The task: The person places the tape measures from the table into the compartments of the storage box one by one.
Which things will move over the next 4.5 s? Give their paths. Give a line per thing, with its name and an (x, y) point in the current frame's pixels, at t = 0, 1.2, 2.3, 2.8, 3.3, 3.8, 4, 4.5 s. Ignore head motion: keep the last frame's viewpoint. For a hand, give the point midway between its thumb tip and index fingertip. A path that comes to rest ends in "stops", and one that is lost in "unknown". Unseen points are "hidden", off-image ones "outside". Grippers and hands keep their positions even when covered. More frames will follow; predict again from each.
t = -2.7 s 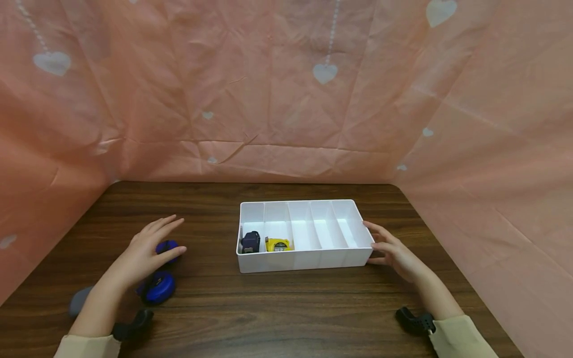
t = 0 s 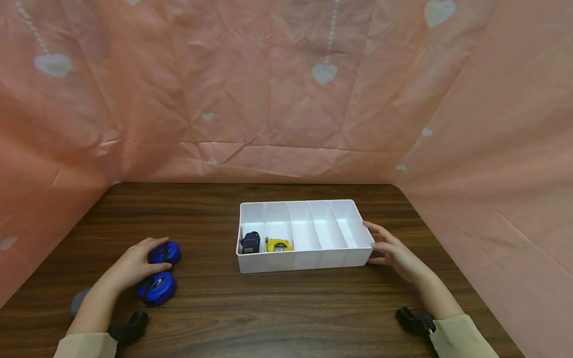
blue tape measure with black strap: (165, 254) (164, 252) (166, 242) (169, 241) (174, 237) (179, 233) (180, 232) (190, 224)
left hand: (177, 253) (176, 249) (178, 241) (181, 239) (185, 236) (189, 232) (191, 231) (202, 223)

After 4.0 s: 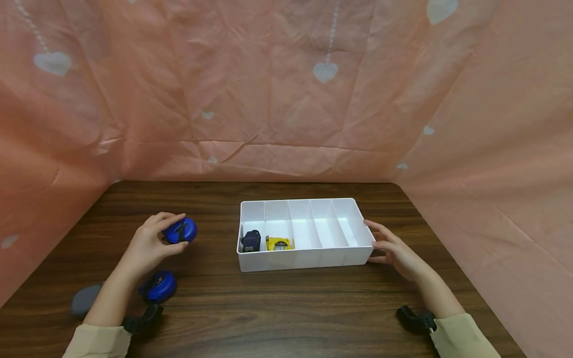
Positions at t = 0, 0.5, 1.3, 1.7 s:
blue tape measure with black strap: (181, 231) (190, 223) (208, 216) hidden
left hand: (191, 230) (202, 222) (220, 215) unknown

